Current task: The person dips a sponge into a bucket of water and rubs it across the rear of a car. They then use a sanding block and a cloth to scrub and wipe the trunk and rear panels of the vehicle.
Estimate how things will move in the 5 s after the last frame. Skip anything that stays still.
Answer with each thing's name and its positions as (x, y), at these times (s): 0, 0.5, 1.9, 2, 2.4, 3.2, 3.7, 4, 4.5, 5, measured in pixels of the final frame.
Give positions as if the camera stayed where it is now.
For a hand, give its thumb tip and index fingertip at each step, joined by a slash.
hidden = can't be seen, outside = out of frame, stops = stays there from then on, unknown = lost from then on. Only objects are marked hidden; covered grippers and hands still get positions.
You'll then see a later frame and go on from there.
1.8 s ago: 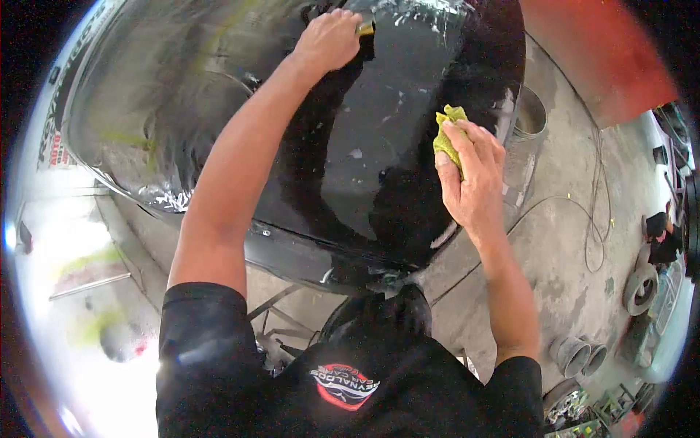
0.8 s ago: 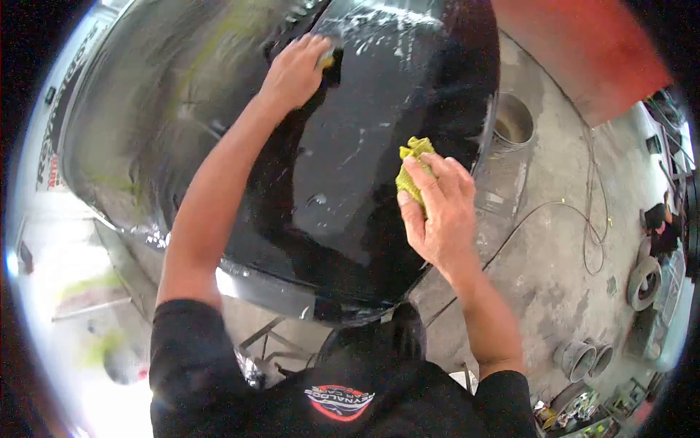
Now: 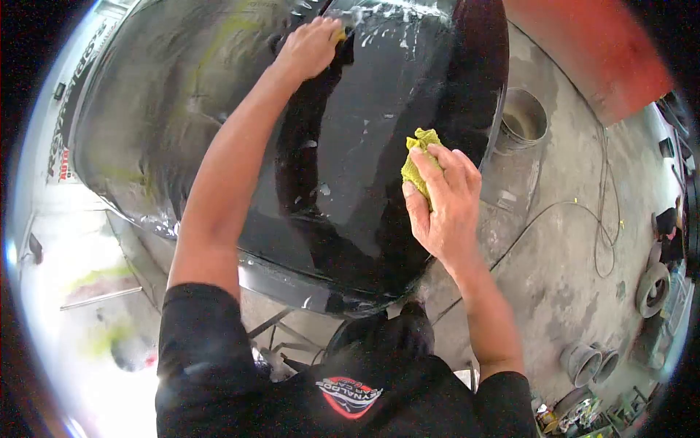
gray and yellow sanding pad: (340, 34) (347, 26) (355, 17) (329, 59) (301, 110) (311, 100) (293, 122) (252, 201) (299, 102) (337, 54)
yellow-green cloth: (420, 162) (421, 162) (428, 158) (428, 158) (430, 157) stops
left hand: (332, 37)/(334, 26) (336, 27)/(342, 16) (345, 27)/(348, 22) (320, 60)/(326, 51) (296, 126)/(295, 93) (300, 123)/(304, 99) (292, 137)/(288, 110) (249, 218)/(243, 188) (293, 113)/(299, 89) (325, 61)/(330, 49)

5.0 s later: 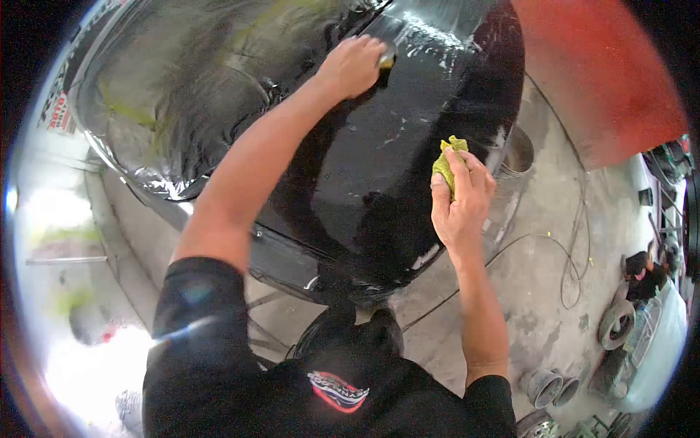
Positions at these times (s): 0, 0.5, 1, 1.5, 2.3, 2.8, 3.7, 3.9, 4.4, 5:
gray and yellow sanding pad: (385, 57) (319, 170) (301, 267) (413, 284) (315, 226) (337, 237) (248, 216) (292, 236) (249, 222) (277, 191)
yellow-green cloth: (447, 162) (449, 152) (398, 200) (407, 200) stops
left hand: (373, 60)/(379, 51) (315, 193)/(313, 162) (306, 284)/(304, 251) (428, 312)/(433, 267) (246, 232)/(239, 211) (242, 233)/(230, 212) (225, 234)/(212, 216) (224, 234)/(212, 215) (214, 240)/(195, 222) (216, 235)/(197, 218)
right hand: (439, 176)/(447, 151) (433, 175)/(442, 148) (368, 245)/(370, 211) (407, 302)/(420, 267) (309, 251)/(312, 210) (341, 258)/(329, 223) (266, 233)/(243, 208) (306, 257)/(281, 231) (260, 244)/(243, 215) (284, 214)/(263, 187)

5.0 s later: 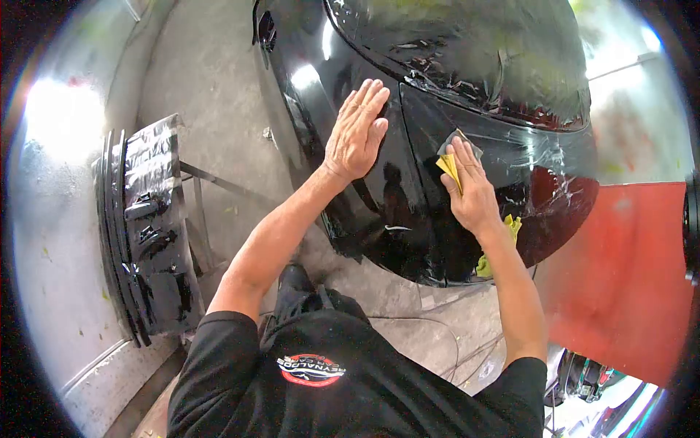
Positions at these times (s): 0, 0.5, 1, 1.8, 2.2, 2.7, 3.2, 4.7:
gray and yellow sanding pad: (455, 157) (457, 149) (444, 131) (411, 133) (435, 218) (445, 234) (451, 245) (439, 160)
left hand: (383, 120)/(383, 89) (382, 119)/(382, 88) (381, 118)/(380, 86) (380, 117)/(374, 83) (384, 118)/(382, 86) (398, 129)/(405, 108) (398, 131)/(405, 112) (392, 125)/(398, 107)
right hand: (439, 172)/(448, 142) (448, 164)/(456, 137) (437, 145)/(443, 116) (402, 155)/(411, 124) (421, 244)/(430, 206) (423, 248)/(443, 210) (430, 266)/(448, 233) (425, 177)/(440, 143)

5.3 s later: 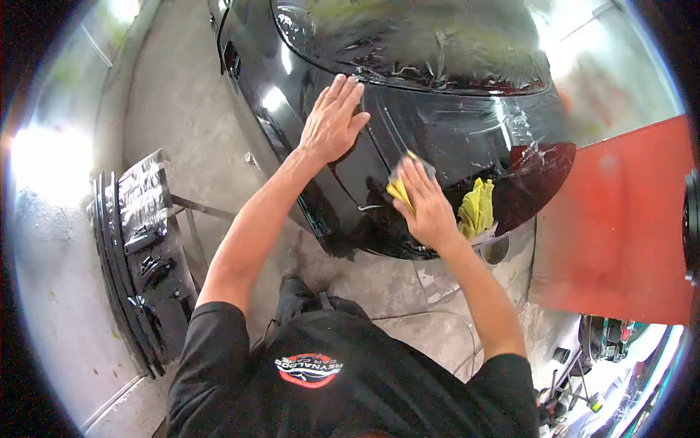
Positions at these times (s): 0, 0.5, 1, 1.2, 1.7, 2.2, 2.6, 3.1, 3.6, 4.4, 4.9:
gray and yellow sanding pad: (407, 183) (458, 217) (454, 168) (446, 163) (459, 130) (381, 111) (378, 128) (383, 137) (367, 115) (355, 109) (367, 123)
left hand: (364, 114)/(359, 85) (424, 204)/(424, 177) (405, 222)/(411, 200) (387, 155)/(388, 136) (374, 147)/(360, 129) (370, 147)/(358, 130) (366, 146)/(353, 127) (358, 147)/(343, 127) (357, 150)/(341, 128) (356, 152)/(337, 129) (356, 154)/(333, 129)
right hand: (395, 202)/(401, 168) (461, 223)/(459, 205) (450, 177)/(445, 175) (437, 172)/(436, 159) (458, 149)/(451, 121) (385, 125)/(371, 98) (389, 138)/(371, 118) (393, 144)/(372, 128) (370, 128)/(359, 102) (360, 122)/(347, 95) (362, 137)/(356, 108)

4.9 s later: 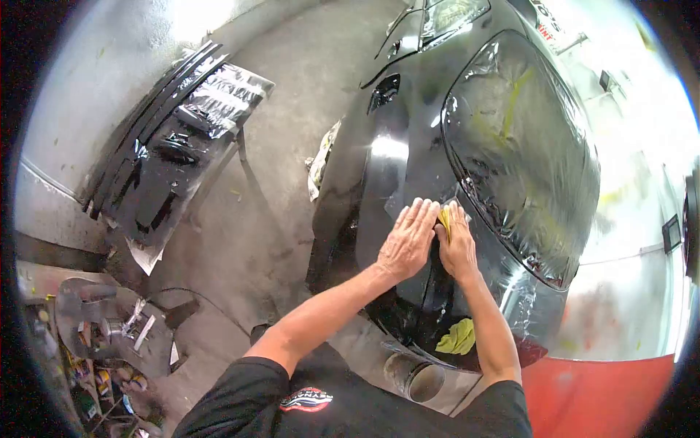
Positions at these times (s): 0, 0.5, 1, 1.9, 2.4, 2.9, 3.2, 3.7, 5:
gray and yellow sanding pad: (447, 220) (446, 193) (465, 190) (463, 232) (455, 282) (473, 308) (465, 305) (447, 281) (459, 235)
left hand: (430, 232)/(433, 204) (429, 232)/(434, 203) (440, 209)/(449, 184) (440, 229)/(451, 211) (449, 222)/(460, 207) (462, 297)/(469, 266) (466, 299)/(473, 292) (439, 285)/(456, 269) (450, 231)/(472, 234)
right hand: (437, 226)/(448, 204) (440, 197)/(451, 180) (459, 194)/(461, 191) (456, 230)/(460, 227) (459, 283)/(458, 276) (470, 310)/(478, 297) (465, 309)/(466, 296) (471, 322)/(487, 314) (492, 338)/(498, 340)

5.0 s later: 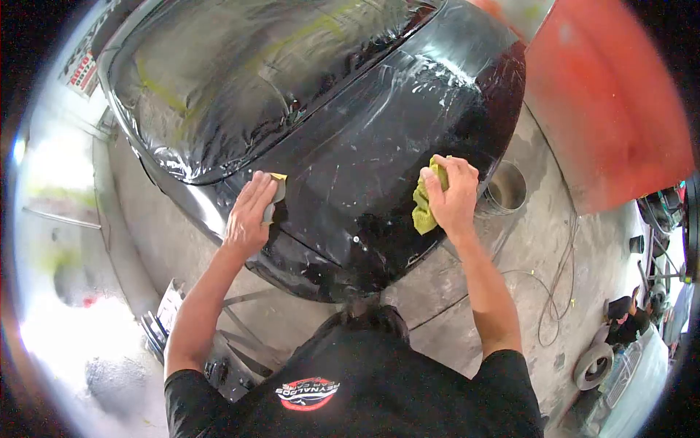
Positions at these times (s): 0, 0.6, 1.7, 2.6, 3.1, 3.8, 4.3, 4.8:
gray and yellow sanding pad: (271, 195) (292, 166) (392, 85) (317, 235) (333, 237) (417, 220) (456, 158) (434, 176)
yellow-green cloth: (428, 198) (449, 183) (447, 180) (447, 183) (447, 183) (448, 180) (468, 177) (475, 180)
left hand: (266, 204)/(272, 178) (288, 172)/(298, 148) (389, 85)/(399, 71) (310, 250)/(330, 231) (316, 248)/(348, 239) (400, 233)/(436, 224) (456, 158)/(470, 141) (427, 185)/(446, 168)
right hand: (425, 174)/(436, 161) (458, 153)/(464, 148) (455, 156)/(465, 148) (455, 154)/(462, 150) (461, 158)/(465, 154) (461, 156)/(467, 157) (492, 160)/(492, 166) (494, 163)/(497, 168)

